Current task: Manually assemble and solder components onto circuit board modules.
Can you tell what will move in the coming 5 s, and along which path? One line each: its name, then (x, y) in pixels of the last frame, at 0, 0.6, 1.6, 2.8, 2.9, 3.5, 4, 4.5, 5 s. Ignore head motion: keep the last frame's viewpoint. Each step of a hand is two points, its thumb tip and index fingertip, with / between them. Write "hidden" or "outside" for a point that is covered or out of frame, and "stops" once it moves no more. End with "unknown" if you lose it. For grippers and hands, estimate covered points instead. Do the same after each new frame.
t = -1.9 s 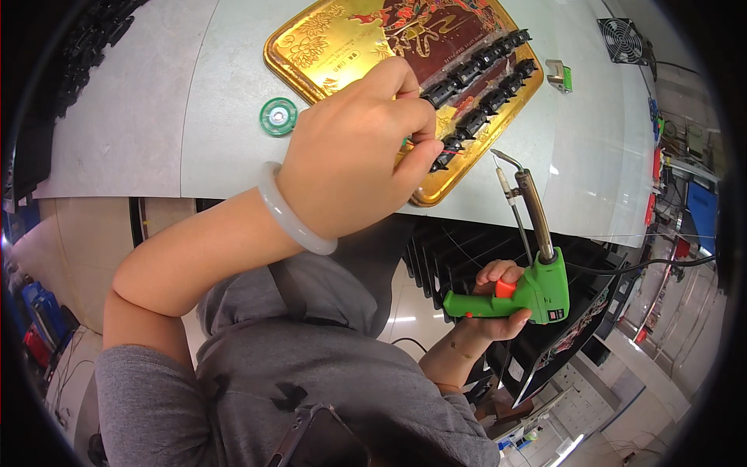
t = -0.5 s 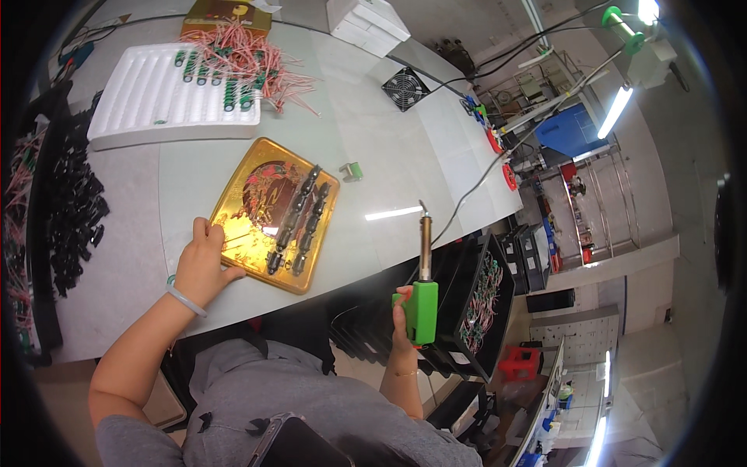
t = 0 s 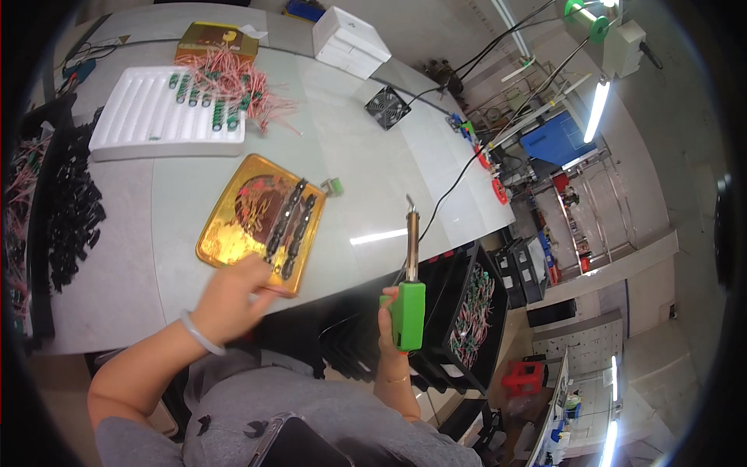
green soldering gun: (409, 309) (441, 306) (448, 150) (463, 93) (464, 96) (473, 102) (431, 137) (409, 128) (421, 148)
green circuit board module with red and white wires: hidden hidden (439, 213) (453, 146) (454, 145) (463, 145) (426, 181) (408, 175) (435, 194)
black fan power plug with cord: (651, 56) (651, 56) (660, 42) (473, 58) stops
black soldering gun power plug with cord: hidden hidden hidden hidden hidden hidden (503, 74) (381, 189) (490, 94)
left hand: (274, 299)/(263, 283) (399, 343)/(413, 297) (461, 216)/(438, 163) (478, 155)/(453, 104) (478, 156)/(453, 104) (485, 154)/(460, 104) (448, 186)/(421, 144) (430, 179)/(403, 138) (442, 186)/(426, 151)
right hand: (378, 307)/(394, 292) (408, 357)/(415, 298) (658, 58)/(650, 54) (606, 4)/outside (609, 4)/outside unknown

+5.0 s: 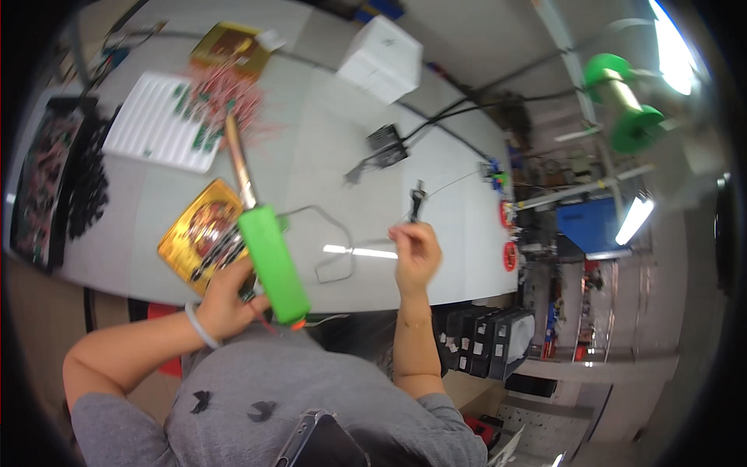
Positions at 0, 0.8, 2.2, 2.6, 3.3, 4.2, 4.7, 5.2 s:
green soldering gun: (268, 257) (316, 266) (297, 232) (351, 229) (350, 254) (363, 360) (319, 283) (331, 275)
green circuit board module with red and white wires: (252, 304) (279, 307) (276, 278) (308, 292) (302, 287) (209, 322) (218, 325) (227, 328)
black soldering gun power plug with cord: (417, 198) (718, 200) (715, 172) hidden hidden hidden hidden hidden
left hand: (272, 296)/(271, 261) (306, 314)/(310, 276) (303, 281)/(302, 251) (332, 297)/(320, 249) (318, 293)/(321, 262) (199, 322)/(196, 319) (225, 317)/(226, 315) (221, 327)/(217, 323)

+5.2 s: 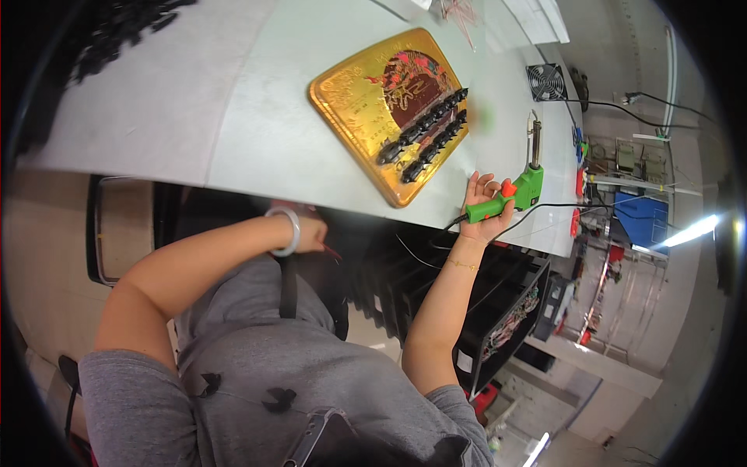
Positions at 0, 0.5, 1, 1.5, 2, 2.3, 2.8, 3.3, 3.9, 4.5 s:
green soldering gun: (526, 188) (522, 176) (509, 173) (501, 166) (496, 191) (492, 194) (492, 256) (477, 257) (472, 254) (468, 253)
green circuit board module with red and white wires: (330, 251) (252, 212) (284, 154) (281, 166) (298, 152) (302, 153) (303, 155) (301, 163) stops
left hand: (322, 251)/(312, 244) (325, 168)/(334, 154) (365, 101)/(360, 103) (356, 120)/(354, 123) (382, 114)/(378, 109) (386, 112)/(379, 110) (405, 166)/(396, 158) (399, 170)/(390, 166) stops
right hand: (514, 203)/(508, 182) (507, 189)/(499, 168) (496, 197)/(487, 172) (489, 195)/(476, 168) (465, 221)/(467, 185) (459, 221)/(465, 185) (461, 287)/(463, 250) (464, 282)/(447, 256) (460, 280)/(441, 258) (456, 278)/(438, 258)

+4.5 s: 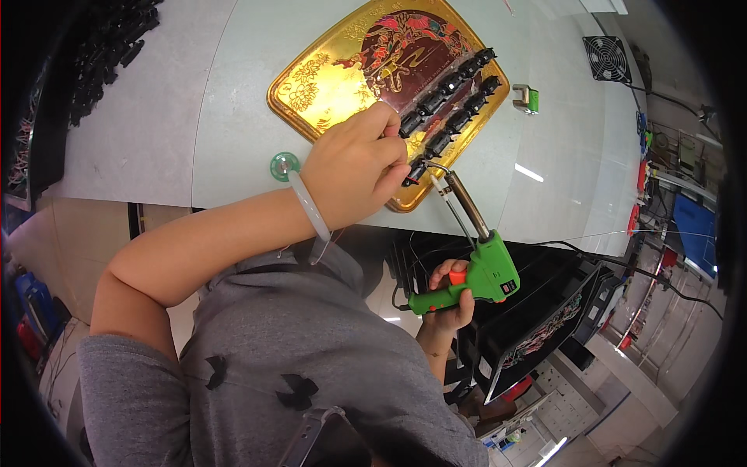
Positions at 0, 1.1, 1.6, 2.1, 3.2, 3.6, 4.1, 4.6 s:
green soldering gun: (490, 267) (487, 270) (483, 270) (479, 273) (471, 274) (470, 275) (476, 276) (484, 282)
right hand: (470, 294)/(456, 267) (462, 292)/(453, 269) (457, 289)/(449, 272) (450, 288)/(444, 274) (437, 283)/(434, 274) (436, 282)/(435, 274) (446, 288)/(442, 268) (458, 296)/(450, 269)

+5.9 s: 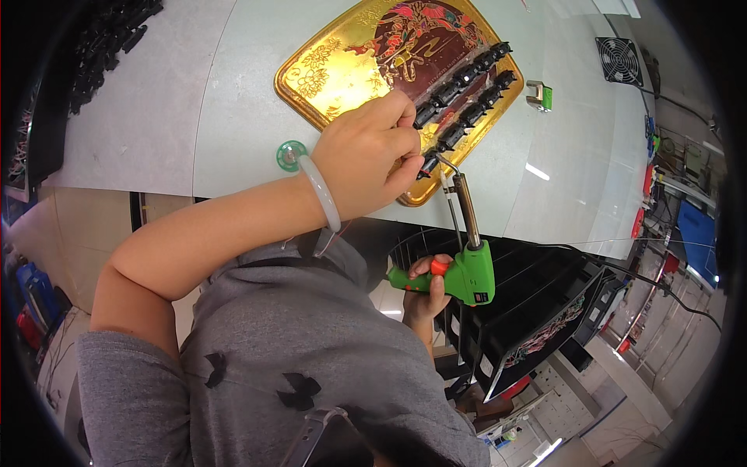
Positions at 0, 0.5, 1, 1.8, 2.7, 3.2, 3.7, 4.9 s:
green soldering gun: (470, 273) (465, 272) (491, 278) (495, 273) (488, 283) (475, 284) (485, 281) (467, 275)
right hand: (438, 279)/(438, 257) (432, 272)/(434, 251) (470, 297)/(458, 259) (477, 297)/(462, 262) (460, 301)/(457, 266) (442, 291)/(445, 261) (456, 296)/(453, 261) (434, 278)/(437, 251)

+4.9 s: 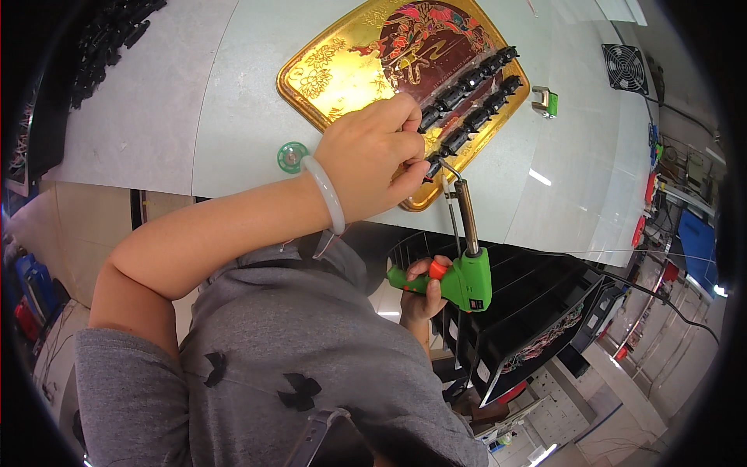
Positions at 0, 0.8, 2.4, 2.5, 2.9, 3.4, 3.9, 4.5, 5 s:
green soldering gun: (467, 280) (486, 287) (478, 285) (478, 285) (471, 288) (468, 292) (463, 294) (500, 290) (500, 269)
right hand: (434, 283)/(437, 256) (461, 308)/(454, 268) (451, 300)/(448, 268) (449, 299)/(447, 267) (440, 294)/(441, 263) (436, 295)/(440, 264) (430, 294)/(438, 264) (479, 310)/(466, 272) (494, 295)/(472, 266)

